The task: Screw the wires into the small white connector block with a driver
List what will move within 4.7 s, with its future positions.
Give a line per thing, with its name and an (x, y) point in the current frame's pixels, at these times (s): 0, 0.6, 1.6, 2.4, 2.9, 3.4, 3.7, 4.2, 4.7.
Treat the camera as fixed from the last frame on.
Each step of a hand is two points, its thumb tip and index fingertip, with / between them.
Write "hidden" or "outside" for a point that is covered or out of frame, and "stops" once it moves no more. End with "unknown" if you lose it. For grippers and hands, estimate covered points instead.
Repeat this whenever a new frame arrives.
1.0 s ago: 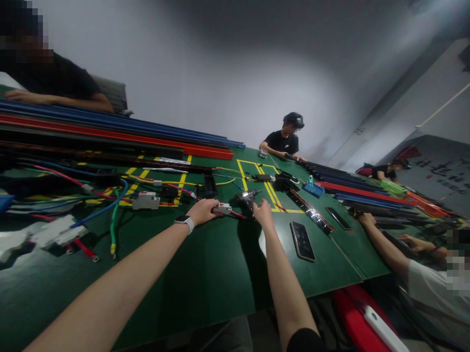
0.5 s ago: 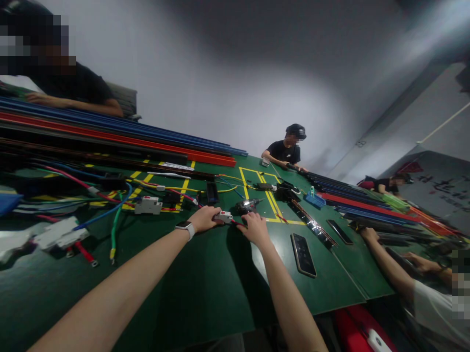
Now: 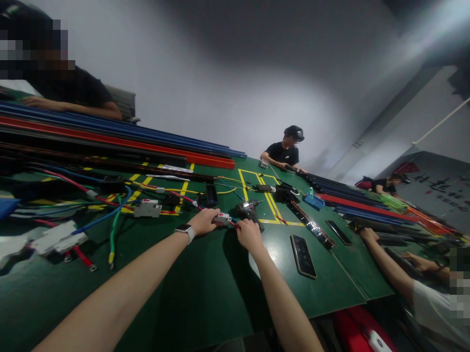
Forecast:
black cordless drill driver: (247, 209) (247, 209) (252, 208) (255, 256) (245, 256) (244, 252) stops
right hand: (239, 226)/(237, 226) (238, 221)/(235, 215) (252, 217)/(259, 206) (242, 260)/(243, 252) (233, 262)/(234, 257) (232, 259)/(234, 256) unknown

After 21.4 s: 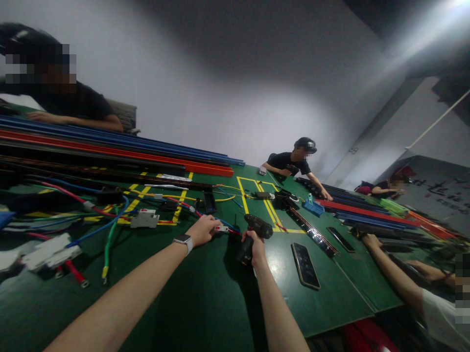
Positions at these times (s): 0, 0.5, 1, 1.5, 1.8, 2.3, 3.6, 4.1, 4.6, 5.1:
black cordless drill driver: (256, 231) (252, 253) (247, 266) stops
right hand: (249, 231)/(246, 235) (240, 257)/(241, 257) (233, 270)/(233, 276) stops

